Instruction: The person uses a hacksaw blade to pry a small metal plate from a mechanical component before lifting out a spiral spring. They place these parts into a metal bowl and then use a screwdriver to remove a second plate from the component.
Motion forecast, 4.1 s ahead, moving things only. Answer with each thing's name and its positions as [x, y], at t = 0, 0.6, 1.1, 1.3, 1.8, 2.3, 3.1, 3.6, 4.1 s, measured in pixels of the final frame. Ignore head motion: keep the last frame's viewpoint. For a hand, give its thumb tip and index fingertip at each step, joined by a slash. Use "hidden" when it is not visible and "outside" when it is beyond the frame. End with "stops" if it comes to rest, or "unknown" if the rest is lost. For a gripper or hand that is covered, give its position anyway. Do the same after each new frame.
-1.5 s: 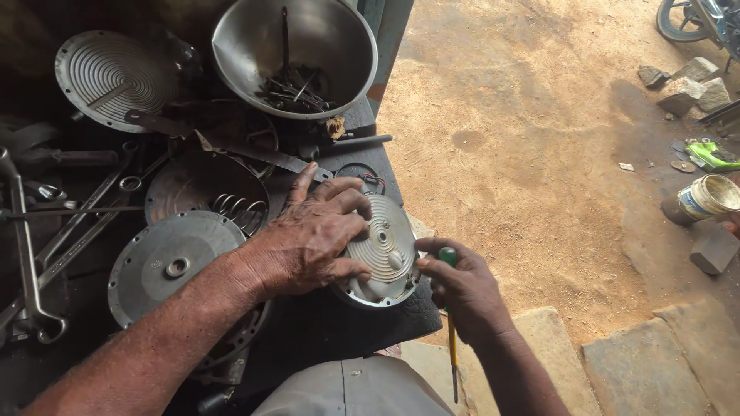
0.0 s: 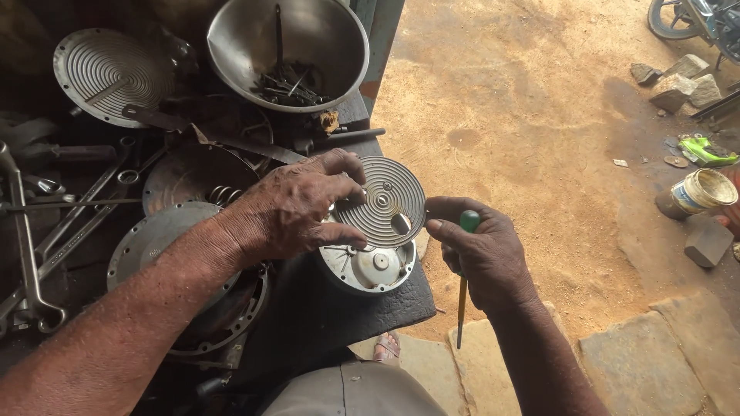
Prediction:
small grooved metal disc with cutout: [380, 201] [380, 200] [375, 229] [371, 233] [369, 238] [368, 239] [368, 233] [364, 231] [371, 221]
green-handled screwdriver: [465, 277] [464, 279] [455, 303] [455, 309] [432, 279] [418, 274] [395, 247] [421, 253] [401, 227]
left hand: [363, 244]/[354, 199] [364, 246]/[353, 201] [360, 268]/[356, 225] [355, 274]/[353, 231] [352, 276]/[353, 234] [351, 277]/[348, 236] [305, 245]/[305, 204] [292, 249]/[287, 209] [291, 237]/[278, 189]
right hand: [428, 223]/[425, 207] [429, 225]/[425, 207] [416, 250]/[414, 236] [407, 256]/[406, 243] [393, 265]/[404, 249] [386, 267]/[398, 251] [346, 281]/[375, 203] [345, 275]/[369, 195] [349, 260]/[379, 200]

